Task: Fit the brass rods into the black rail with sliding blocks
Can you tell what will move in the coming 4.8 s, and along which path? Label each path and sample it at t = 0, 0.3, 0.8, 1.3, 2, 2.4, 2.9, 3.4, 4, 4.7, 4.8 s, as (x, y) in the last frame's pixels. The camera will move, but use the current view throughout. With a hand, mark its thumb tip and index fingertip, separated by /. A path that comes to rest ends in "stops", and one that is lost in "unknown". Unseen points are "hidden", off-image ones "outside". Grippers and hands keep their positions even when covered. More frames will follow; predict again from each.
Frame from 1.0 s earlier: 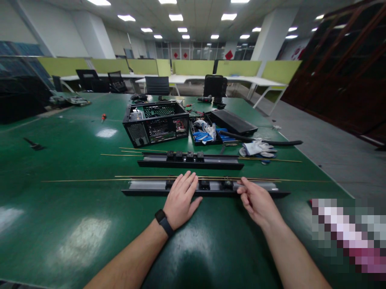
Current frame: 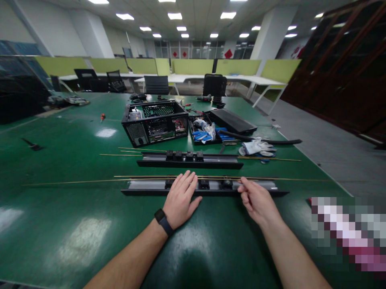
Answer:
thin brass rod: (154, 180) (153, 180) (143, 179) (141, 179) (150, 179) (155, 180) (161, 179) (173, 179) (189, 179) (212, 180) (212, 180)
right hand: (242, 177)/(242, 182) (246, 175)/(246, 181) (240, 177)/(239, 181) (237, 176)/(237, 181) (247, 176)/(248, 182) (255, 175)/(255, 181) (260, 175)/(259, 181) (255, 174)/(255, 181) (250, 175)/(250, 182) (262, 175)/(263, 182) (256, 175)/(256, 182)

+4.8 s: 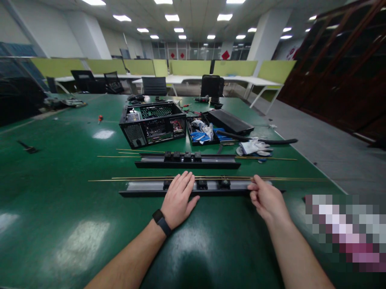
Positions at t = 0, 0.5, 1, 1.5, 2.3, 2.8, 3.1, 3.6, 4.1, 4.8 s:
thin brass rod: (210, 180) (220, 179) (230, 179) (237, 179) (246, 180) (251, 179) (257, 178) (260, 179) (266, 179) (272, 180)

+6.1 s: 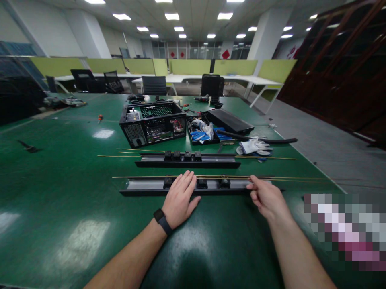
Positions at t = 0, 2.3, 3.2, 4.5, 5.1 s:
thin brass rod: (281, 181) (276, 157) hidden hidden hidden
thin brass rod: (220, 176) (220, 176) (220, 176) (222, 176) (203, 176)
right hand: (251, 175)/(252, 180) (289, 166)/(292, 164) unknown

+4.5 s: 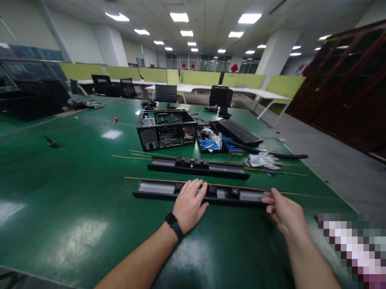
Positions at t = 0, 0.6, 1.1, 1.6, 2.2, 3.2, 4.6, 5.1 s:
thin brass rod: (229, 186) (211, 184) (203, 185) (193, 184) (186, 185) (168, 183) (150, 181) (149, 181)
right hand: (271, 188)/(266, 192) (254, 186)/(253, 188) (254, 186)/(253, 188) (247, 189)/(247, 191) (249, 188)/(247, 191) (253, 188)/(252, 191) stops

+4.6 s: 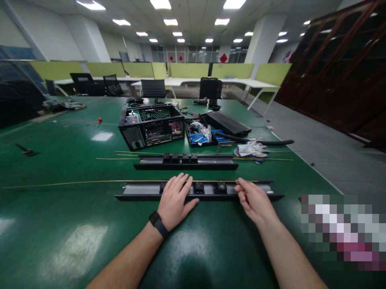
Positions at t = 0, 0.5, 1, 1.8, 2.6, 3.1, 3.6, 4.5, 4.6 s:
thin brass rod: (139, 181) (137, 181) (131, 181) (126, 182) (133, 181) (147, 181) (163, 181) (193, 181) (195, 181)
right hand: (239, 178)/(240, 181) (236, 178)/(238, 182) (241, 179)/(240, 181) (236, 179)/(235, 182) (246, 179)/(245, 181) (251, 178)/(250, 180) (253, 178)/(250, 180) unknown

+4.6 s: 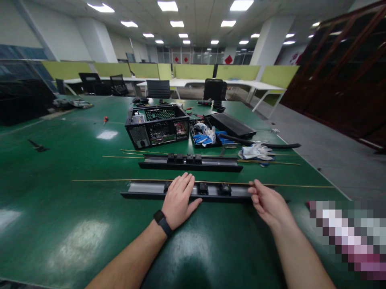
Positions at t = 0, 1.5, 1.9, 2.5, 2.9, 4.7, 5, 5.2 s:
thin brass rod: (199, 182) (224, 183) (232, 183) (244, 184) (249, 183) (218, 183) (212, 182) (208, 182)

